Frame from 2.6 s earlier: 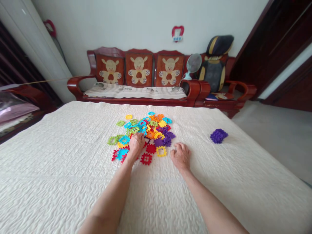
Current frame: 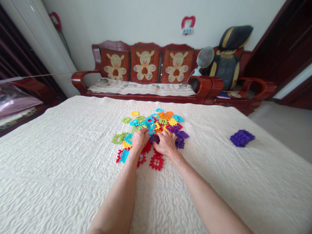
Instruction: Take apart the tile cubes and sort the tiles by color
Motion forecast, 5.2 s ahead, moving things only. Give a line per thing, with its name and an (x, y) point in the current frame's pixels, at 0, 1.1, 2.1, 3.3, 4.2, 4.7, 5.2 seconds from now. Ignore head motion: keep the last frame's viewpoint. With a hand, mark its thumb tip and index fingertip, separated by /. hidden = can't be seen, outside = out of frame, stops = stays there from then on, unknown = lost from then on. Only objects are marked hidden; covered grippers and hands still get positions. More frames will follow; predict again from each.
solid purple square tile: (155, 138) (153, 138) (154, 137) (152, 136) (194, 147) stops
left hand: (146, 132)/(149, 130) (145, 132)/(148, 130) (145, 131)/(147, 129) (144, 130)/(147, 129) (156, 134)/(157, 132) (158, 136)/(160, 134) (161, 137)/(162, 136)
right hand: (154, 142)/(156, 136) (153, 144)/(156, 135) (152, 141)/(155, 134) (153, 141)/(154, 134) (199, 156)/(195, 140) (197, 151)/(194, 141) (196, 153)/(193, 141)

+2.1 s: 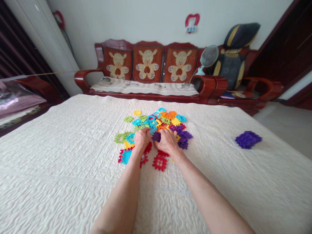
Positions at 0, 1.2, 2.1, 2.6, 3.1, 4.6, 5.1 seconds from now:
solid purple square tile: (156, 136) (155, 136) (200, 149) (204, 148) (203, 149) (200, 148) (222, 146)
left hand: (147, 131)/(150, 129) (147, 130)/(150, 129) (159, 134)/(160, 132) (161, 136)/(163, 134) (164, 137)/(165, 136) stops
right hand: (155, 141)/(158, 134) (156, 141)/(157, 134) (203, 157)/(199, 140) (200, 152)/(198, 142) (199, 154)/(197, 142) (195, 149)/(207, 141) (217, 148)/(226, 141)

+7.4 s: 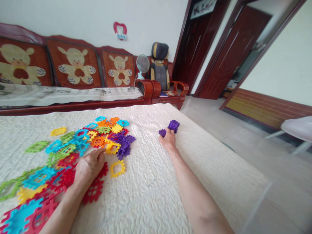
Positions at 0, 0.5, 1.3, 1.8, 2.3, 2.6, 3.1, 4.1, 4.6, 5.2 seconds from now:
solid purple square tile: hidden hidden (123, 149) (125, 149) (126, 148) (127, 145) (137, 142) (143, 139) stops
right hand: (162, 136)/(165, 130) (161, 139)/(163, 132) (126, 154)/(127, 146) (128, 156)/(126, 150) (132, 151)/(130, 148) (133, 149)/(130, 147) (141, 140)/(138, 138) (144, 141)/(142, 140) (146, 140)/(149, 133) (147, 140)/(147, 133)

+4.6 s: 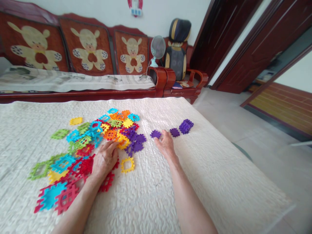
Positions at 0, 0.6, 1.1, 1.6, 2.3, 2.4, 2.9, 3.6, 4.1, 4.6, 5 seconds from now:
solid purple square tile: (156, 135) (155, 135) (155, 142) (154, 142) (175, 131) stops
right hand: (156, 138)/(160, 131) (157, 138)/(157, 131) (155, 147)/(154, 138) (158, 146)/(156, 139) (177, 134)/(177, 131) (176, 134)/(177, 131) (176, 134)/(176, 132) (176, 134)/(177, 132) (173, 135)/(178, 130) stops

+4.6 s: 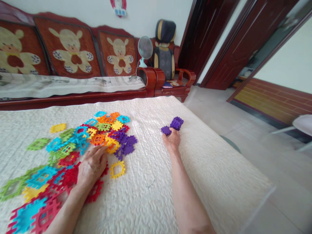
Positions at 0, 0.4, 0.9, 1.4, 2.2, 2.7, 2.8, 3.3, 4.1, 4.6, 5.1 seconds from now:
solid purple square tile: (166, 131) (166, 131) (166, 131) (166, 131) (165, 130) (164, 130) (164, 130) (155, 128) stops
right hand: (165, 134)/(169, 129) (165, 133)/(169, 129) (164, 133)/(169, 129) (165, 134)/(169, 129) (164, 133)/(168, 129) (163, 133)/(168, 128) (162, 133)/(167, 127) (153, 130)/(157, 124) (166, 128)/(167, 125) (162, 135)/(163, 129) (163, 133)/(165, 129)

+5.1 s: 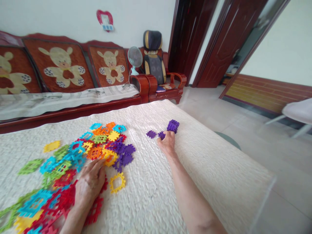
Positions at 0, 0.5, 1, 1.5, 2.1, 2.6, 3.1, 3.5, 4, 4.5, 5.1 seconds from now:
solid purple square tile: (152, 134) (152, 134) (152, 134) (150, 135) (147, 139) (147, 139) (163, 133) (164, 133) (145, 146) stops
right hand: (160, 138)/(162, 133) (161, 138)/(161, 133) (160, 137)/(162, 133) (150, 141)/(148, 135) (145, 144)/(147, 138) (146, 143)/(146, 139) (163, 137)/(164, 131) (163, 136)/(164, 131) (147, 151)/(145, 147) stops

